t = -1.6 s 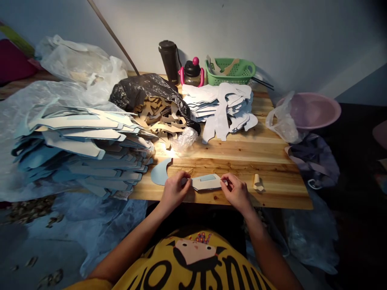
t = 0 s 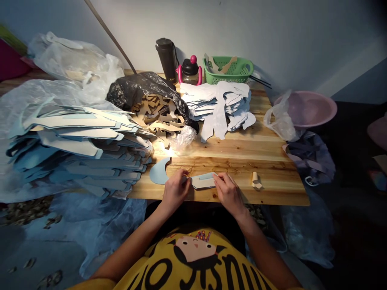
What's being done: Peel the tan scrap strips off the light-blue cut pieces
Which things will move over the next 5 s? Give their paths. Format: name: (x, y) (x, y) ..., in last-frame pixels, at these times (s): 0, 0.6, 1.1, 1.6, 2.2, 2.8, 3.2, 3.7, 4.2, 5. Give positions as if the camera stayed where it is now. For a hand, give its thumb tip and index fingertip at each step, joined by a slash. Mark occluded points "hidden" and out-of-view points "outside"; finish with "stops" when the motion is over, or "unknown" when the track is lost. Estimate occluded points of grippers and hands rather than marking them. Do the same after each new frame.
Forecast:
pale tan strip: (203, 183) (195, 183) (192, 183) (184, 181) (186, 182) (188, 181) (184, 181) (196, 189) (208, 188) (207, 184)
left hand: (188, 179)/(188, 175) (180, 179)/(176, 174) (176, 179)/(178, 173) (176, 184)/(178, 183) (176, 179)/(177, 181) (176, 177)/(178, 179) (176, 185)/(177, 178) (175, 181)/(178, 185) (199, 198)/(204, 198) (183, 184)/(184, 185)
right hand: (217, 183)/(209, 175) (204, 185)/(200, 182) (199, 186)/(194, 178) (188, 185)/(184, 180) (188, 185)/(185, 180) (188, 185)/(182, 179) (188, 184)/(184, 179) (208, 186)/(205, 178) (212, 191)/(207, 182) (219, 194)/(222, 188)

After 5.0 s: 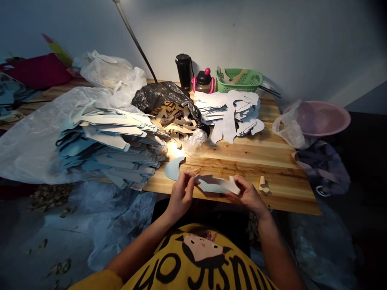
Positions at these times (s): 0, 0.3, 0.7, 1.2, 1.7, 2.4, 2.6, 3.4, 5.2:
curved light-blue cut piece: (198, 184) (198, 184) (198, 184) (198, 184) (198, 184) (198, 184) (198, 184) (193, 179) (63, 136)
pale tan strip: (216, 182) (203, 175) (202, 178) (204, 185) (204, 186) (205, 187) (205, 187) (211, 188) hidden
stack of light-blue cut pieces: (112, 144) (112, 144) (112, 144) (112, 144) (112, 144) (112, 144) (112, 144) (112, 144) (104, 155)
left hand: (194, 179)/(195, 181) (182, 175)/(182, 178) (183, 175)/(183, 178) (185, 177)/(185, 180) (185, 177)/(186, 180) (186, 178)/(185, 181) (186, 178)/(185, 181) (206, 189)/(209, 188) unknown
right hand: (226, 193)/(229, 187) (225, 179)/(227, 176) (220, 170)/(222, 166) (223, 185)/(224, 186) (224, 187)/(224, 187) (224, 189)/(222, 186) (224, 189)/(222, 187) (228, 188)/(228, 186) (103, 157)/(96, 135)

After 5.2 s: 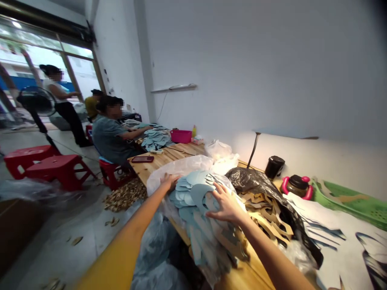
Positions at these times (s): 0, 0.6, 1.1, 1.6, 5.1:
curved light-blue cut piece: (203, 190) (201, 195) (199, 198) (199, 198) hidden
large translucent white plastic bag: hidden (178, 167) (180, 165) (181, 164) (189, 164)
right hand: (207, 216)/(208, 193) (208, 216)/(209, 196) (207, 218)/(207, 195) (207, 224)/(206, 198) (210, 175)/(210, 173)

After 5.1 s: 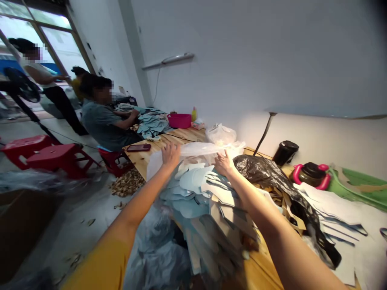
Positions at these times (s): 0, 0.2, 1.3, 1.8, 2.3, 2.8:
stack of light-blue cut pieces: (204, 209) (204, 211) (208, 193) (208, 199) (204, 200) (202, 207)
large translucent white plastic bag: (187, 152) (183, 156) (170, 163) (161, 169) (181, 151) (211, 157)
left hand: (176, 151)/(178, 147) (164, 162)/(170, 154) (156, 191)/(161, 187) (182, 161)/(188, 156) (209, 129)/(203, 130) (229, 135)/(224, 135)
right hand: (212, 164)/(212, 162) (216, 167)/(213, 167) (175, 200)/(168, 195) (245, 177)/(244, 182) (217, 182)/(220, 173) (200, 185)/(207, 167)

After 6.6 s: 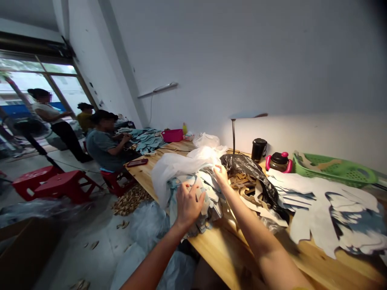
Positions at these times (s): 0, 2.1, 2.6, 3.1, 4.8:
stack of light-blue cut pieces: (197, 200) (188, 195) (187, 203) (175, 195) (197, 216)
large translucent white plastic bag: (180, 165) (179, 165) (185, 172) (181, 172) (187, 174)
black plastic bag of tan strips: (249, 181) (249, 181) (249, 181) (249, 181) (245, 171)
small crumpled clear plastic bag: (270, 219) (270, 219) (270, 219) (270, 219) (346, 165)
left hand: (205, 193)/(201, 184) (246, 215)/(250, 210) (206, 221)/(206, 209) (191, 206)/(192, 205) (218, 127)/(220, 127)
right hand: (213, 166)/(213, 166) (218, 165)/(212, 170) (225, 206)/(220, 202) (218, 225)/(220, 203) (363, 152)/(375, 155)

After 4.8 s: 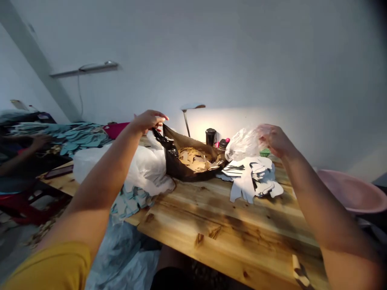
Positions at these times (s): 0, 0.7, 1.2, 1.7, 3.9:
black plastic bag of tan strips: (192, 159) (193, 164) (199, 174) (199, 170) (202, 200)
small crumpled clear plastic bag: (245, 143) (252, 133) (235, 123) (240, 111) hidden
left hand: (165, 120)/(167, 120) (224, 154)/(223, 157) (211, 129)/(208, 135) (189, 117)/(191, 114) (198, 157)/(195, 160)
right hand: (256, 134)/(261, 135) (264, 121)/(268, 122) (245, 129)/(232, 138) (226, 122)/(227, 127) (203, 164)/(201, 160)

